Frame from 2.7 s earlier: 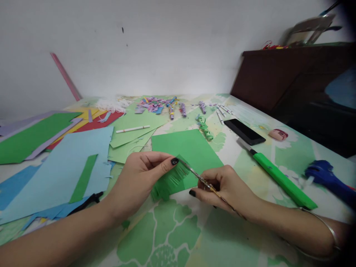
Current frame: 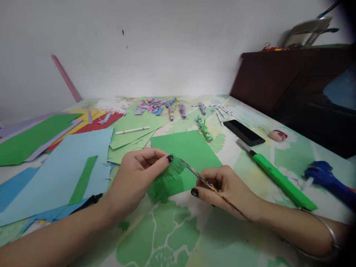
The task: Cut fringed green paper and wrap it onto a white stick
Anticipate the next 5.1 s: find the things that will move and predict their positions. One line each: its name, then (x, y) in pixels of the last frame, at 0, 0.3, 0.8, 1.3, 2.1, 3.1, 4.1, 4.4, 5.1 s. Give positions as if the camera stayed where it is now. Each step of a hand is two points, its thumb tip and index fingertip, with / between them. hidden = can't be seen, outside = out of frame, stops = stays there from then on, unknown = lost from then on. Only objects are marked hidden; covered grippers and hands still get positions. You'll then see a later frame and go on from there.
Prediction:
left hand: (172, 156)/(174, 161) (175, 159)/(176, 163) (177, 160)/(180, 158) (178, 161)/(181, 159) (178, 161)/(181, 158) (177, 161)/(181, 160) (177, 162)/(181, 159) (178, 161)/(182, 158) (175, 159)/(177, 161)
right hand: (193, 192)/(209, 197) (192, 194)/(206, 200) (191, 192)/(205, 198) (192, 195)/(204, 199) (191, 193)/(204, 198) (191, 195)/(204, 200) (189, 198)/(205, 199) (188, 198)/(204, 200) (190, 202)/(205, 199)

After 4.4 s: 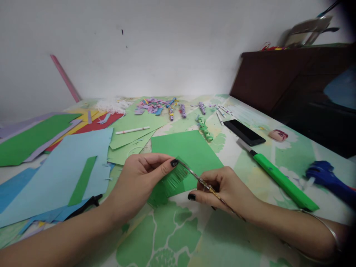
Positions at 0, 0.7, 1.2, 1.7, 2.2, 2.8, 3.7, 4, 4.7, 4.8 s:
left hand: (179, 161)/(182, 158) (176, 159)/(178, 162) (177, 161)/(180, 161) (172, 156)/(174, 159) (176, 159)/(177, 164) stops

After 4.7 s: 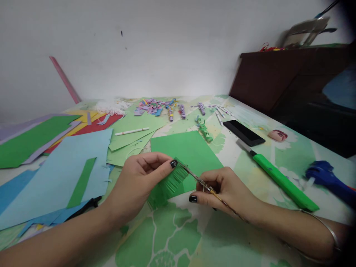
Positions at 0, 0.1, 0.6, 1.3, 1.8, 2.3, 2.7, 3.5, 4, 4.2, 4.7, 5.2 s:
left hand: (176, 162)/(177, 166) (175, 162)/(176, 166) (175, 163)/(176, 166) (175, 162)/(175, 166) (175, 162)/(176, 165) (176, 161)/(176, 165) (171, 158)/(173, 158) (175, 160)/(177, 164) stops

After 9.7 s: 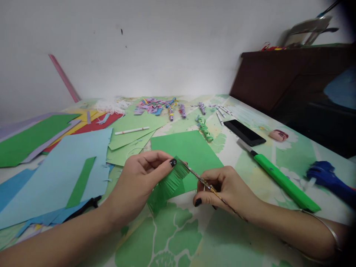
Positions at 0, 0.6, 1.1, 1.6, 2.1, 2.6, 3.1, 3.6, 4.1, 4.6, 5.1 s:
metal scissors with gold handles: (209, 187) (210, 188) (210, 187) (209, 187) (209, 187) (209, 187) (209, 186) (209, 186) (209, 186) (209, 186) (212, 167)
right hand: (189, 205)/(202, 202) (190, 207)/(206, 203) (195, 200)/(205, 202) (190, 204)/(203, 202) (189, 203)/(202, 201) (188, 202)/(202, 201) (188, 204)/(203, 202) (188, 203)/(205, 202) (188, 201)/(205, 200) (189, 202)/(204, 200) (197, 169)/(204, 177)

